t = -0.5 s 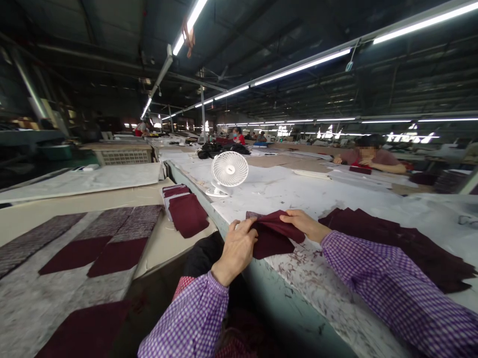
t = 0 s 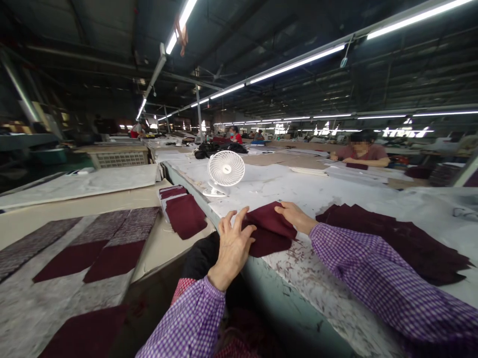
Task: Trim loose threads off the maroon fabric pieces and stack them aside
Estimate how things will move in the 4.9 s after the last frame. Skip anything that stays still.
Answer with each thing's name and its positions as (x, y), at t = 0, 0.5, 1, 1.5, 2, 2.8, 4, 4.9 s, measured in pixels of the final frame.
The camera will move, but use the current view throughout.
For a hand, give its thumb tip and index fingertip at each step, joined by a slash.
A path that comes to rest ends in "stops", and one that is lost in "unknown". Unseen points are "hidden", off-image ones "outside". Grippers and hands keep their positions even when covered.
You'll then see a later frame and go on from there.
maroon fabric piece: hidden (306, 194) (281, 277) (284, 272) (284, 267) (285, 266) (284, 265) (280, 265)
left hand: (250, 236)/(256, 230) (251, 235)/(254, 230) (271, 236)/(266, 226) (272, 235)/(269, 226) (284, 237)/(289, 238) (284, 236)/(291, 240) (263, 238)/(269, 240) (256, 237)/(261, 237)

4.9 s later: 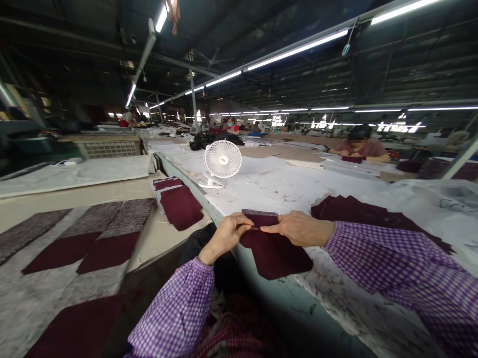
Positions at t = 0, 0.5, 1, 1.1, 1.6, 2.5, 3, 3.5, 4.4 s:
maroon fabric piece: (275, 253) (277, 253) (287, 249) (293, 236) (293, 249) (264, 232) (278, 229) (275, 229) (270, 234)
left hand: (252, 226)/(257, 227) (247, 226)/(252, 229) (252, 249)/(256, 232) (253, 243)/(256, 223) (263, 209)/(267, 222) (237, 224)/(231, 229) (254, 222)/(250, 220) (245, 216)/(250, 220) (251, 227)/(250, 218)
right hand: (285, 229)/(262, 228) (280, 229)/(255, 228) (283, 231)/(290, 228) (291, 225)/(304, 223) (289, 231)/(302, 229) (358, 194)/(357, 185) (361, 195)/(356, 191) (298, 200)/(296, 204) (261, 220)/(268, 231)

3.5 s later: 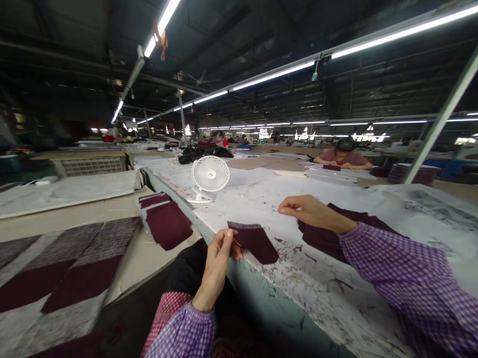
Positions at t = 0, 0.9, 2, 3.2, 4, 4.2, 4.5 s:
maroon fabric piece: (255, 243) (255, 247) (247, 231) stops
maroon fabric piece: hidden hidden (297, 201) (265, 261) stops
left hand: (232, 231)/(237, 234) (239, 241)/(237, 232) (249, 233)/(251, 233) (262, 231)/(263, 232) (261, 236)/(271, 237) stops
right hand: (281, 211)/(280, 214) (248, 233)/(256, 244) (299, 179)/(297, 188) (272, 240)/(263, 224) (279, 239)/(274, 239) stops

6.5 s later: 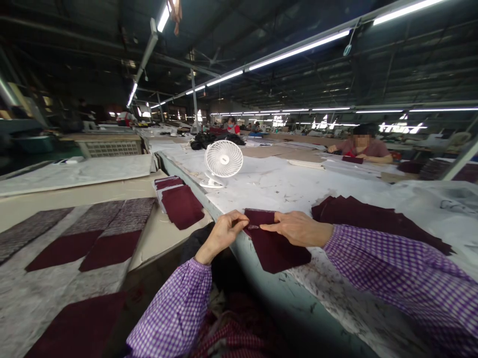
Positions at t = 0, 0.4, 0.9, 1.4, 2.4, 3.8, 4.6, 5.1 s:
maroon fabric piece: (278, 250) (278, 248) (279, 249) (268, 226) hidden hidden hidden hidden
left hand: (248, 222)/(250, 223) (247, 225)/(252, 230) (248, 236)/(250, 230) (252, 233)/(253, 236) (276, 228)/(271, 221) (273, 223)/(281, 227) (271, 225)/(277, 228) (260, 228)/(263, 232)
right hand: (280, 229)/(259, 227) (279, 227)/(258, 228) (273, 232)/(272, 225) unknown

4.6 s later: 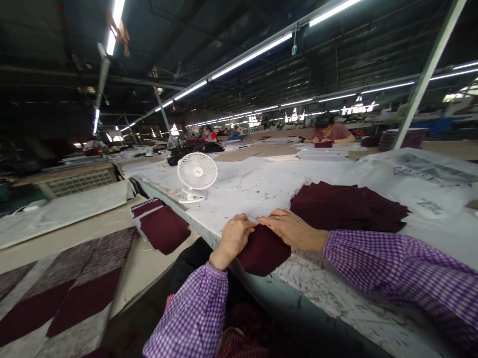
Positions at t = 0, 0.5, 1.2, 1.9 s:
left hand: (252, 228)/(258, 229) (240, 234)/(245, 237) (227, 238)/(231, 237) (219, 242)/(226, 242)
right hand: (272, 225)/(260, 223) (274, 225)/(253, 231) (267, 229)/(240, 234) (258, 228)/(231, 238)

